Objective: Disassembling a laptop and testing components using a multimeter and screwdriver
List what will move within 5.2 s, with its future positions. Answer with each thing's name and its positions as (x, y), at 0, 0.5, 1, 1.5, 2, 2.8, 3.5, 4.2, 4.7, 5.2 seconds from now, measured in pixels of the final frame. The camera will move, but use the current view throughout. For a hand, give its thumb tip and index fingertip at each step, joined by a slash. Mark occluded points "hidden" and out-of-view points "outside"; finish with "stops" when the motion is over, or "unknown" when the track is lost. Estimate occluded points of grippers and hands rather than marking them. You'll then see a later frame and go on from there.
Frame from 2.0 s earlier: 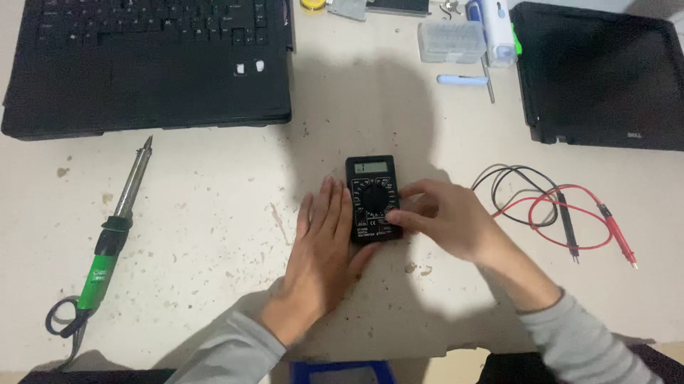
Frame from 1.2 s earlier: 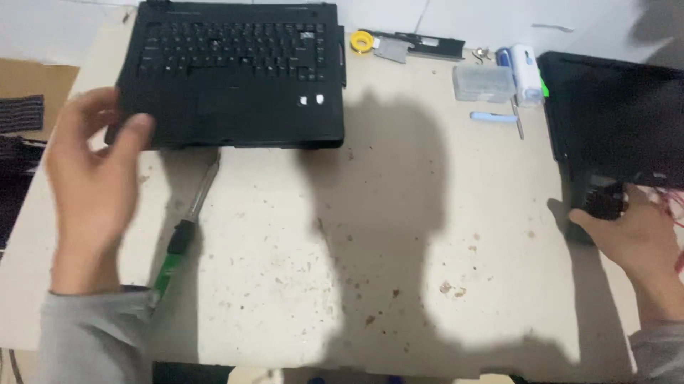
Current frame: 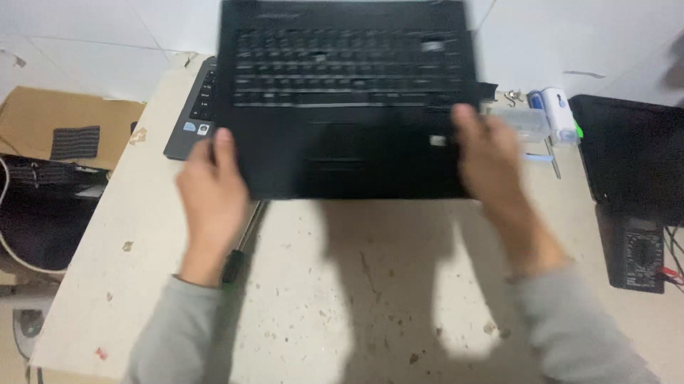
black laptop base with keyboard: (347, 98) (504, 295) (485, 310) (484, 309) (476, 308) (475, 307) (474, 307) (470, 306) (471, 293) (454, 293)
left hand: (223, 131)/(228, 149) (379, 317)/(369, 296) (377, 338)/(352, 317) (373, 334)/(341, 358) (371, 337)/(335, 364) (360, 369)/outside (356, 359)/outside (413, 224)/(398, 187) (379, 276)/(363, 265) outside
right hand: (458, 107)/(462, 134) (603, 320)/(595, 347) (579, 330)/(576, 358) (577, 333)/(598, 351) (573, 333)/(583, 344) outside/(591, 370) outside/(602, 374) outside (607, 295)/(600, 280) (506, 203)/(499, 187)

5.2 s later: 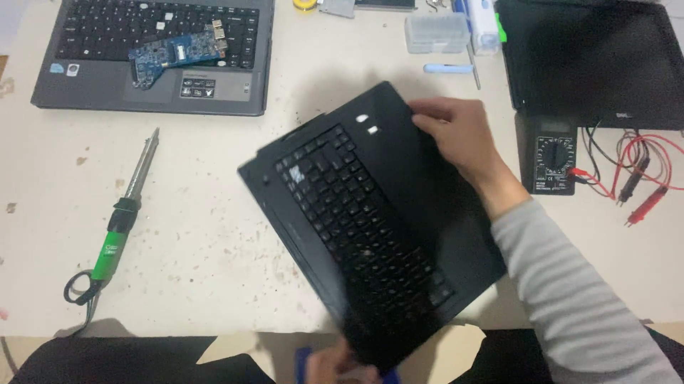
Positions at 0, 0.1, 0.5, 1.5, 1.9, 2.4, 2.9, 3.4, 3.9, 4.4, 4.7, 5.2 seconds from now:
black laptop base with keyboard: (376, 222) (371, 220) (376, 221) (421, 197) stops
blue and grey screwdriver: (467, 34) (467, 34) (467, 34) (467, 34) (467, 34) (472, 34) (458, 132) (406, 216) (355, 194) (360, 208) (378, 217) (406, 242)
left hand: (373, 370)/(353, 339) (389, 368)/(364, 332) (341, 296)/(301, 266) (362, 264)/(327, 198) (354, 279)/(328, 212) (351, 270)/(325, 205) (352, 246)/(367, 236) (365, 302)/(368, 307) (314, 257)/(325, 244) (310, 267)/(322, 239) (312, 263)/(322, 242) (324, 261)/(325, 220)
right hand: (415, 121)/(407, 105) (400, 117)/(395, 105) (430, 148)/(431, 152) (513, 97)/(517, 87) (487, 30)/(483, 34) (485, 59)/(493, 67) (445, 190)/(436, 202) (383, 265)/(382, 274) (342, 180)/(355, 135) (355, 198)/(366, 158) (381, 203)/(388, 168) (409, 225)/(422, 188)

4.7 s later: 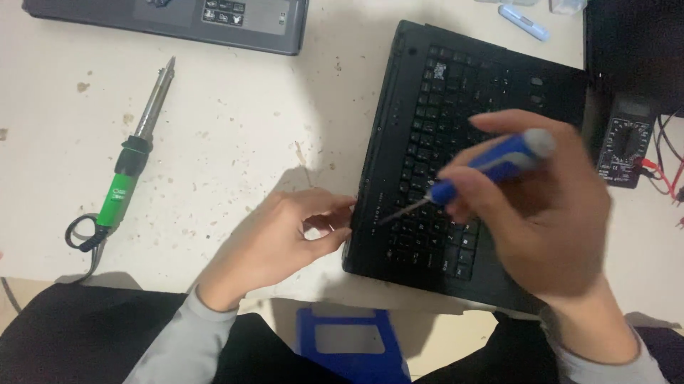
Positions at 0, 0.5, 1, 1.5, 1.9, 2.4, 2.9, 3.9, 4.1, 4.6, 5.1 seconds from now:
blue and grey screwdriver: (444, 192) (467, 222) (427, 157) (420, 138) (425, 132) (410, 135) (395, 139) (403, 139) (400, 143) (401, 139) (389, 144)
left hand: (349, 234)/(360, 211) (363, 234)/(365, 187) (365, 199)/(362, 175) stops
right hand: (461, 176)/(479, 133) (482, 206)/(506, 163) (437, 146)/(470, 100) (414, 118)/(482, 57) (388, 123)/(462, 90) (395, 97)/(429, 56) (403, 114)/(384, 31) (439, 88)/(415, 52) (409, 82)/(420, 46) (446, 75)/(405, 46) (395, 96)/(391, 59)

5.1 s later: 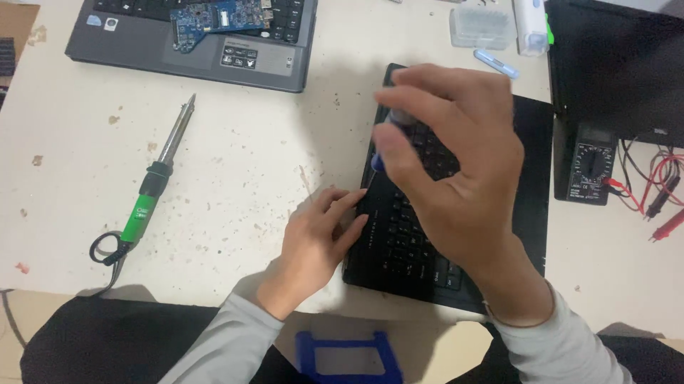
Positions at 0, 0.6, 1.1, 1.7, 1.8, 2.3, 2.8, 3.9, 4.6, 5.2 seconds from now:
right hand: (382, 125)/(379, 99) (386, 114)/(394, 86) (403, 113)/(414, 72) (392, 127)/(394, 108) (387, 124)/(395, 109) (410, 118)/(412, 80) (431, 122)/(402, 93) (422, 122)/(403, 88) (414, 126)/(410, 85) (399, 121)/(409, 102)

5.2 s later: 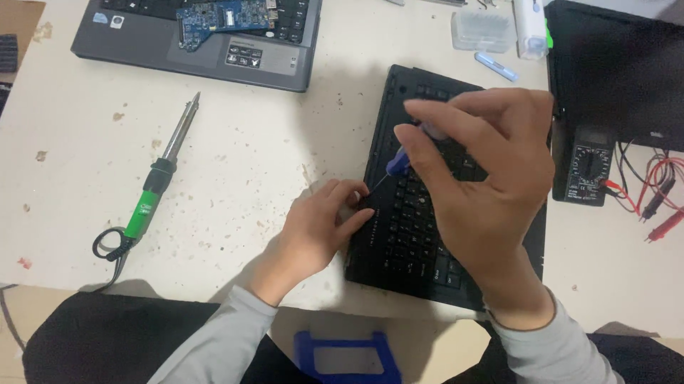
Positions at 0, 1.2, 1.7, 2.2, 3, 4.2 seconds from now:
blue and grey screwdriver: (395, 166) (396, 163) (407, 184) (395, 170) (394, 162) (395, 155)
left hand: (369, 213)/(365, 197) (368, 213)/(364, 194) (369, 212)/(365, 197) (369, 215)/(366, 196) (370, 213)/(364, 195) (377, 194)/(370, 198)
right hand: (405, 121)/(416, 102) (421, 117)/(411, 101) (416, 135)/(418, 89) (376, 141)/(408, 69) (427, 130)/(411, 108) (440, 117)/(420, 86)

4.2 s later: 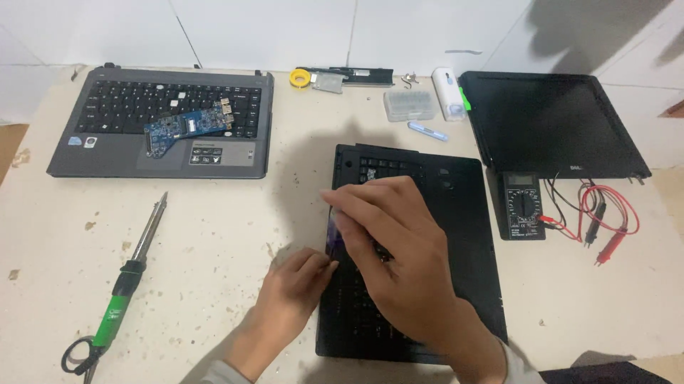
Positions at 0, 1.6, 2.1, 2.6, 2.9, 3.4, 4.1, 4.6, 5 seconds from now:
blue and grey screwdriver: (333, 237) (329, 243) (335, 242) (324, 230) (333, 233) (345, 227) (356, 215) (343, 241) (397, 241)
left hand: (334, 266)/(328, 270) (328, 264)/(328, 263) (331, 267)/(332, 266) (323, 277)/(331, 256) (326, 279)/(329, 266) (329, 276)/(326, 272) (326, 270)/(324, 272) (325, 274)/(320, 270) (326, 266)/(320, 271)

